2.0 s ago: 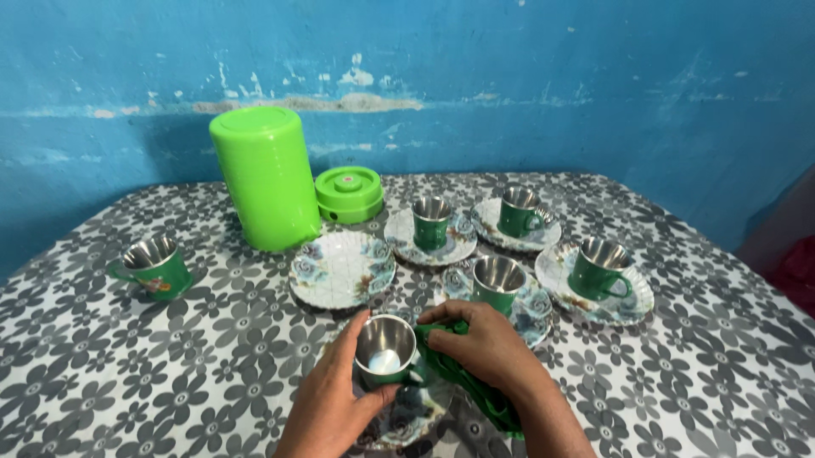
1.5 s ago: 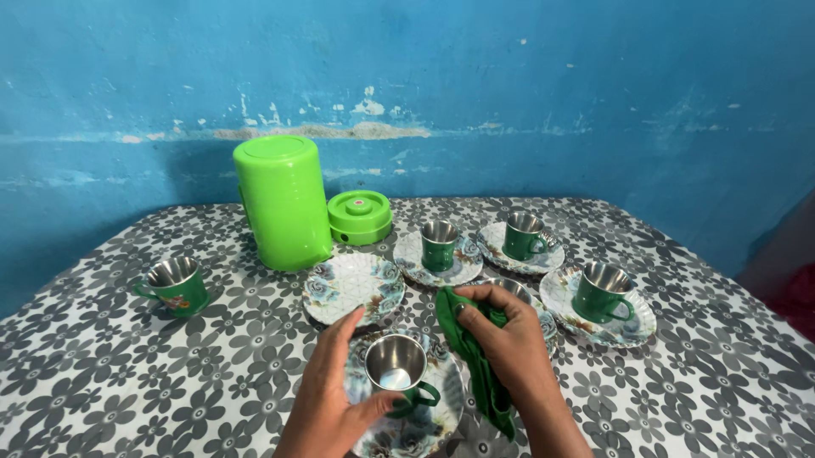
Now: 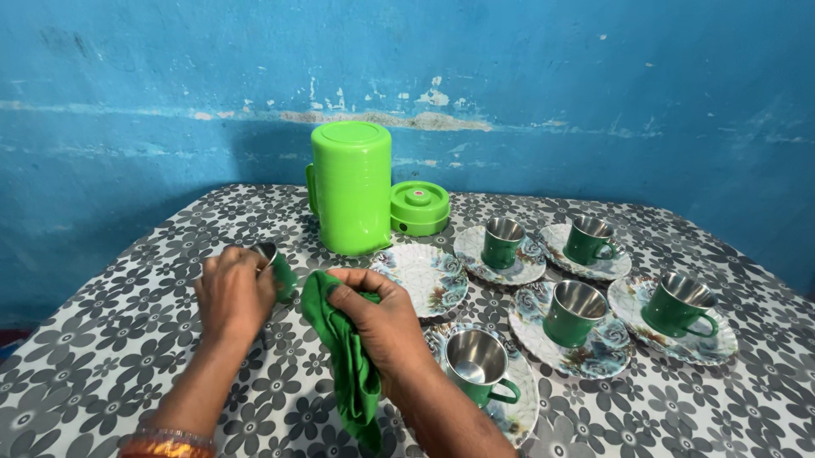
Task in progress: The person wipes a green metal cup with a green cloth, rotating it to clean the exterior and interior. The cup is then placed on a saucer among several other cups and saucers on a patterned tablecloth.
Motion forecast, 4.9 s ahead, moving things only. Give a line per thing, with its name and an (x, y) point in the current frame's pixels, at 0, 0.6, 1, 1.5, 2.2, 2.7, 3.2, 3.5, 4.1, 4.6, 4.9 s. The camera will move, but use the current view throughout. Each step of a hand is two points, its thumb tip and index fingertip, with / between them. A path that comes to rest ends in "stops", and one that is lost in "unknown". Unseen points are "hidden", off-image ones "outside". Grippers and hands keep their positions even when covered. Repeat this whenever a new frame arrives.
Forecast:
green metal cup: (478, 366) (478, 366) (478, 366) (478, 366) (464, 349) (461, 332) (471, 322) stops
green metal cup: (270, 272) (401, 350) (396, 376) (373, 422) (377, 411) (376, 390) (454, 376) (463, 376) (487, 359) (458, 377) (466, 380)
green cloth: (348, 356) (566, 364) (588, 423) (566, 436) (555, 420) (549, 407) (526, 341) (494, 396) (523, 384) (462, 353) (463, 363)
white floral saucer: (490, 388) (490, 388) (490, 388) (490, 388) (467, 375) (461, 354) (515, 339) stops
left hand: (271, 276)/(262, 265) (364, 302)/(371, 312) (370, 318)/(378, 331) (387, 351)/(382, 366) (389, 364)/(378, 375) (389, 345)/(386, 353) (434, 310)/(443, 310) (439, 323)/(452, 299) (449, 326)/(461, 336) (428, 327)/(439, 359) (429, 337)/(438, 354)
right hand: (328, 286)/(324, 278) (558, 301)/(550, 281) (556, 392)/(558, 390) (534, 400)/(543, 409) (526, 379)/(535, 387) (524, 367)/(531, 366) (538, 316)/(525, 309) (468, 351)/(463, 329) (525, 331)/(528, 315) (468, 380)/(467, 352) (462, 393)/(464, 368)

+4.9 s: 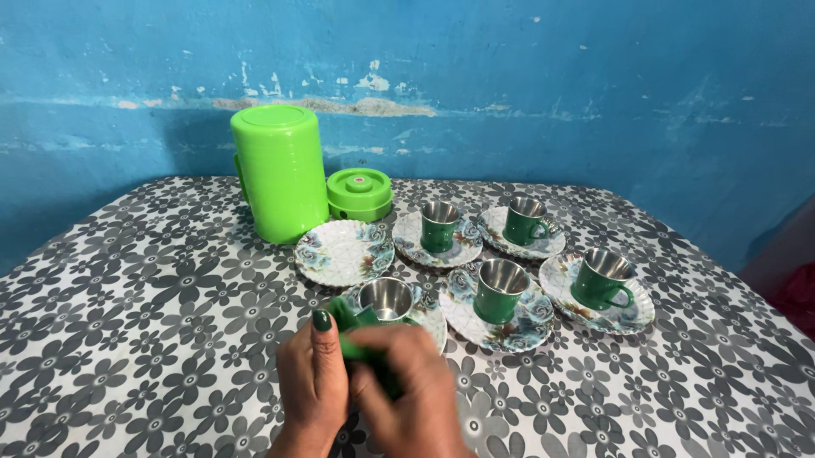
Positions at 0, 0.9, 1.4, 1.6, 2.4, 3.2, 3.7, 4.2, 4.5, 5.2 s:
green metal cup: (360, 358) (378, 366) (384, 372) (347, 364) (336, 350) hidden hidden (387, 373) (376, 369) (363, 349)
green cloth: (363, 342) (399, 335) (420, 350) (352, 342) (359, 340) (361, 333) (369, 330) (426, 361) (392, 335) (410, 364)
left hand: (322, 317)/(347, 336) (330, 343)/(371, 348) (323, 343)/(374, 355) (296, 331)/(344, 334) (280, 328)/(344, 332) (326, 348)/(362, 341) (341, 353)/(373, 349) (322, 343)/(377, 359) (334, 338)/(378, 340) (278, 319)/(346, 332)
right hand: (362, 372)/(361, 346) (392, 339)/(399, 318) (406, 332)/(411, 311) (370, 385)/(366, 368) (376, 375)/(378, 362) (362, 370)/(366, 357) (371, 370)/(373, 358) (410, 332)/(411, 316) (392, 354)/(394, 336) (396, 339)/(397, 317)

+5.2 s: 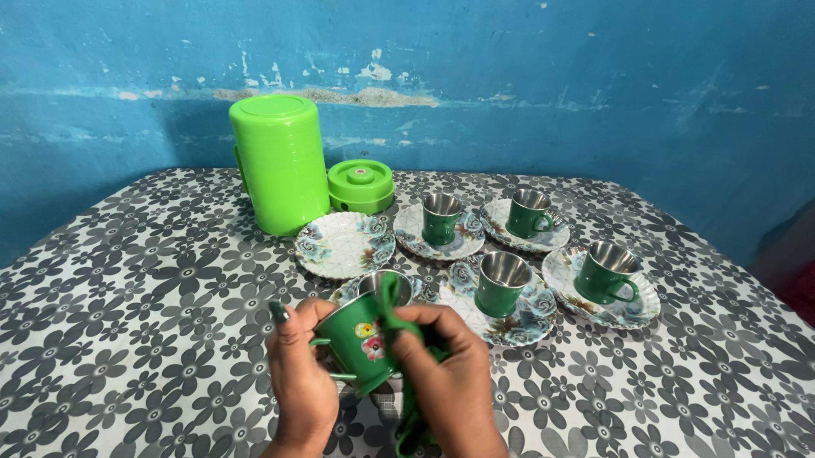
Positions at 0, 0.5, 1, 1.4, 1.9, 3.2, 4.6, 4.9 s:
green metal cup: (360, 342) (373, 350) (386, 358) (396, 365) (375, 351) (392, 377) (384, 382) (386, 378)
green cloth: (407, 358) (366, 325) (370, 321) (436, 377) (414, 361) (414, 432) (402, 338) (422, 386)
left hand: (274, 311)/(343, 325) (320, 319)/(367, 332) (331, 317)/(371, 347) (316, 319)/(379, 350) (303, 310)/(364, 338) (329, 323)/(360, 356) (364, 321)/(371, 348) (329, 326)/(357, 357)
right hand: (393, 332)/(395, 310) (373, 377)/(367, 354) (376, 369)/(371, 345) (434, 313)/(426, 298) (409, 327)/(409, 305) (407, 334)/(379, 340) (408, 349)/(408, 327) (416, 330)/(394, 326)

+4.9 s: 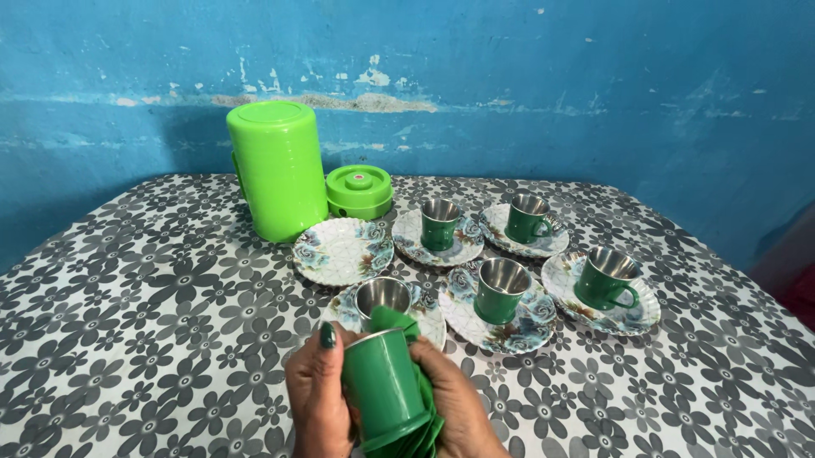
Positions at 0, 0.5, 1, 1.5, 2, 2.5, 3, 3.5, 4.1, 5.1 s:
green metal cup: (385, 387) (415, 355) (409, 352) (395, 336) (399, 336) (420, 349) (427, 353) (422, 346) (395, 328) (417, 348)
green cloth: (422, 394) (456, 343) (451, 342) (429, 334) (438, 332) (462, 342) (461, 369) (453, 380) (440, 347) (459, 351)
left hand: (327, 335)/(355, 366) (412, 350)/(393, 301) (411, 346)/(392, 295) (407, 341)/(395, 295) (406, 339)/(400, 300) (411, 345)/(406, 310) (415, 355)/(412, 318) (397, 348)/(396, 311) (383, 330)/(379, 299) (409, 358)/(400, 294)
right hand: (415, 338)/(392, 333) (458, 319)/(459, 304) (451, 321)/(455, 308) (431, 339)/(438, 327) (435, 332)/(440, 319) (462, 320)/(464, 304) (471, 305)/(463, 296) (466, 314)/(455, 299) (438, 327)/(442, 310) (460, 313)/(458, 295)

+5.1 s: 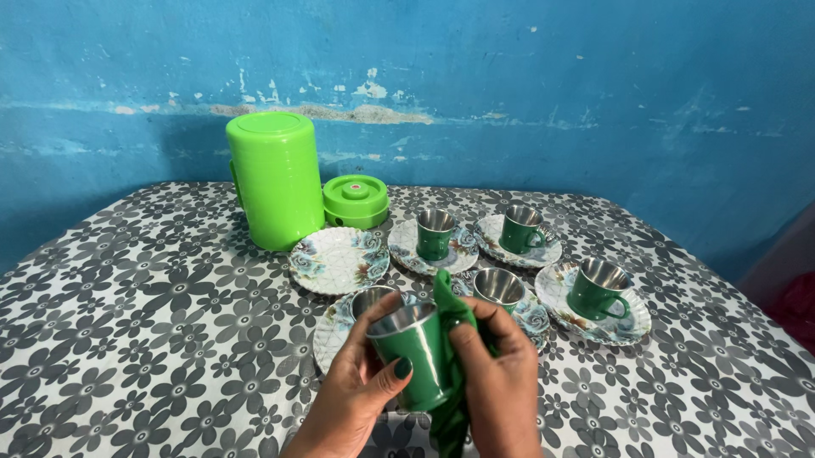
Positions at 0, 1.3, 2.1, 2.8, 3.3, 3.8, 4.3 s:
green metal cup: (413, 356) (398, 351) (370, 326) (362, 321) (372, 328) (366, 323) (366, 321)
green cloth: (453, 359) (446, 337) (422, 358) (415, 363) (420, 376) (414, 362) (425, 364)
left hand: (405, 365)/(395, 302) (410, 375)/(404, 323) (361, 338)/(373, 314) (346, 332)/(358, 307) (356, 332)/(377, 317) (347, 327)/(371, 317) (347, 325)/(373, 313)
right hand: (455, 322)/(453, 303) (446, 340)/(449, 319) (424, 345)/(428, 332) (405, 358)/(408, 342) (428, 343)/(436, 307) (423, 355)/(414, 324) (428, 344)/(421, 315)

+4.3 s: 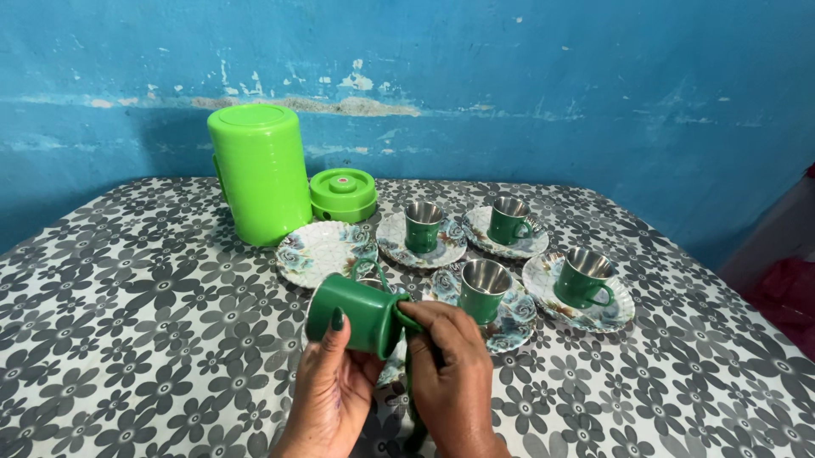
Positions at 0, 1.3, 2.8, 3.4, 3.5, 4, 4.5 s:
green metal cup: (354, 316) (366, 324) (330, 310) (338, 305) (328, 302) (371, 336) (402, 333)
green cloth: (414, 356) (416, 385) (378, 343) (413, 375) (432, 357) (407, 327) (447, 411)
left hand: (335, 320)/(362, 307) (355, 325)/(375, 317) (315, 317)/(344, 306) (331, 316)/(325, 295) (355, 323)/(296, 279) (387, 372)/(376, 293) (392, 354)/(376, 285)
right hand: (417, 337)/(409, 308) (422, 332)/(436, 292) (390, 361)/(379, 335) (408, 337)/(400, 314) (437, 316)/(431, 294) (404, 342)/(403, 322) (437, 313)/(417, 327)

